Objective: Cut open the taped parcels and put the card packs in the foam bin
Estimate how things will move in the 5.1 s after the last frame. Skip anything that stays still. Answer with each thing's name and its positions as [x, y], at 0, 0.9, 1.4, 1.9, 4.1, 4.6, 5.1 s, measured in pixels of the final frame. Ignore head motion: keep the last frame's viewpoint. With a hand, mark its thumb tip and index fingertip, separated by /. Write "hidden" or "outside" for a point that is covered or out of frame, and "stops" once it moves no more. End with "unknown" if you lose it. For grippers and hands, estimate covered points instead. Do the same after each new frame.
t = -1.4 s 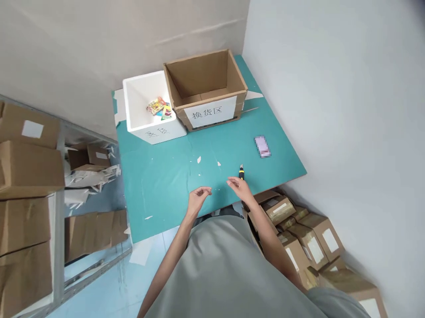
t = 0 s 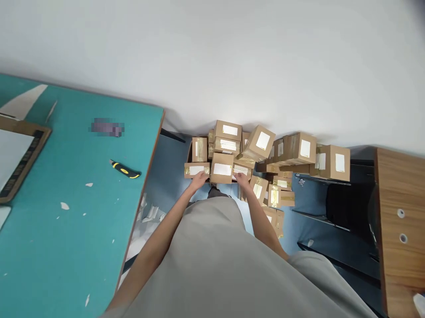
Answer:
long taped cardboard parcel: [222, 168] [221, 168] [191, 155] [55, 208] [69, 238] stops
small taped cardboard parcel: hidden hidden [194, 175] hidden [84, 206] stops
left hand: [207, 178]/[208, 174] [219, 178]/[215, 173] [165, 179]/[163, 171] [13, 272]/outside [42, 267]/[25, 276] [164, 178]/[168, 173] [248, 161]/[246, 155]
right hand: [233, 175]/[233, 176] [228, 174]/[229, 174] [196, 167]/[200, 158] [13, 230]/[22, 207] [90, 221]/[83, 202] [229, 192]/[233, 190] [274, 170]/[276, 169]

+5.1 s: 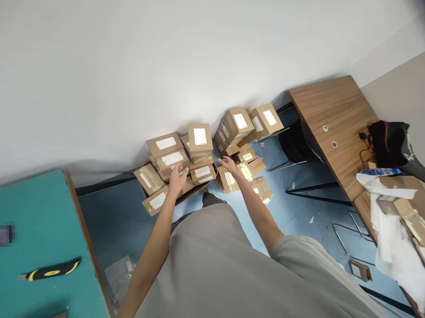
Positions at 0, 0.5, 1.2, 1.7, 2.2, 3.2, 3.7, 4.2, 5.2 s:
large taped cardboard parcel: [200, 140] [200, 141] [200, 150] [107, 228] outside outside outside stops
left hand: [188, 169]/[184, 163] [203, 152]/[199, 148] [195, 153]/[184, 145] [103, 269]/[84, 271] outside outside outside outside outside
right hand: [219, 160]/[222, 157] [212, 147]/[212, 145] [217, 143]/[215, 138] [91, 246]/[79, 232] outside outside outside outside outside

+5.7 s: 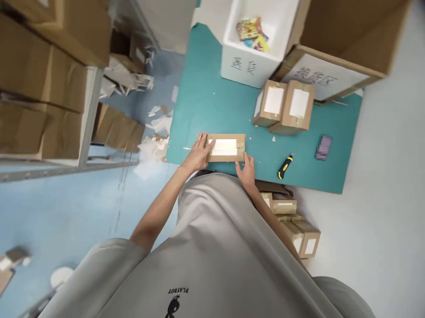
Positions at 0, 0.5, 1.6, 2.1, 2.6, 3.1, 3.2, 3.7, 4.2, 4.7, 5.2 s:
long taped cardboard parcel: [224, 148] [225, 143] [225, 140] [226, 146] [225, 144] [227, 141] [225, 144] [234, 147] [237, 149] [214, 141] [199, 143]
left hand: [206, 164]/[216, 141] [208, 158]/[207, 147] [202, 144]/[203, 138] [200, 156]/[203, 146] [202, 146]/[204, 146] [204, 148]/[202, 148] [203, 143]/[201, 144] [224, 151]/[224, 145] [235, 162]/[234, 151] [196, 146]/[195, 138] [176, 144]/[175, 140]
right hand: [237, 163]/[244, 152] [238, 161]/[242, 155] [244, 158]/[247, 151] [240, 165]/[241, 160] [246, 158]/[243, 156] [246, 158]/[245, 155] [246, 154]/[245, 151] [259, 156]/[257, 156] [261, 158]/[260, 157] [230, 151]/[228, 148] [180, 158]/[182, 144]

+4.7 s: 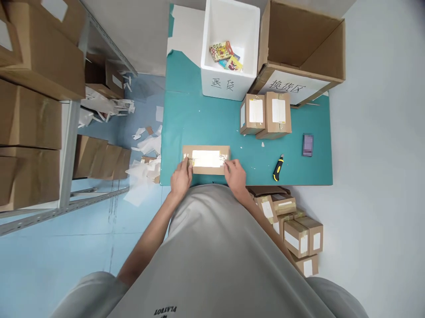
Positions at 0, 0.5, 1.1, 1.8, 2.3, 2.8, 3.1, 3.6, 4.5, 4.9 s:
long taped cardboard parcel: [207, 159] [191, 163] [219, 156] [216, 161] [218, 154] [218, 162] [217, 164] [221, 164] [221, 164] [218, 165]
large taped cardboard parcel: [277, 114] [277, 114] [277, 114] [277, 114] [277, 114] [277, 114] [277, 114] [278, 115] [291, 113] [291, 113]
left hand: [190, 167]/[187, 159] [168, 167]/[167, 163] [201, 164]/[196, 160] [195, 169]/[193, 168] [199, 137]/[196, 144] [197, 163]/[195, 167] [198, 160]/[192, 153] [247, 123]/[239, 117] unknown
right hand: [224, 166]/[221, 163] [176, 183]/[175, 169] [239, 165]/[239, 161] [238, 172]/[237, 170] [239, 141]/[239, 147] [241, 165]/[239, 166] [241, 164]/[239, 166] [278, 130]/[287, 130] [290, 138]/[296, 138] [272, 168]/[277, 165]

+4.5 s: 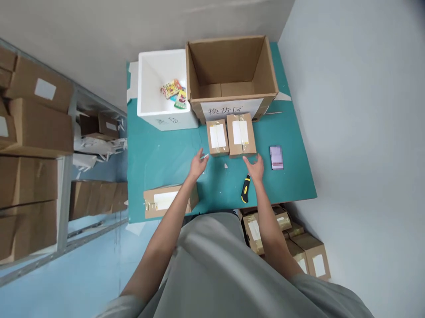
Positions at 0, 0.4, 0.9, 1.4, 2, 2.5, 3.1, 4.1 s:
long taped cardboard parcel: [170, 200] [171, 200] [174, 199] [173, 198] [173, 198] [174, 197] [177, 198] [197, 194]
black and yellow utility knife: [246, 188] [243, 186] [204, 194] [161, 205] [160, 204] [164, 201] [207, 196] [212, 187]
right hand: [244, 158]/[256, 155] [239, 190]/[245, 186] [196, 194]/[202, 194] [155, 210]/[164, 203] [154, 209]/[163, 202] [157, 205]/[165, 199] [204, 199]/[207, 196] [201, 190]/[210, 189]

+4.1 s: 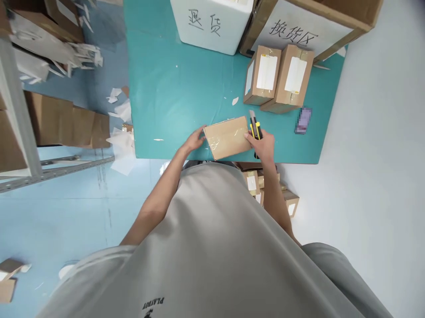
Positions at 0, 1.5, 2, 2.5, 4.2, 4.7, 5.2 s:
long taped cardboard parcel: [228, 138] [226, 137] [225, 138] [198, 138] [182, 138] [208, 140] [207, 140]
black and yellow utility knife: [256, 132] [217, 157] [254, 145] [227, 151] [225, 144] [223, 146] [201, 140]
right hand: [246, 132]/[250, 134] [216, 164]/[220, 159] [249, 146]/[255, 143] [224, 153]/[228, 149] [218, 141]/[217, 144] [221, 149]/[224, 141] [201, 144]/[204, 138]

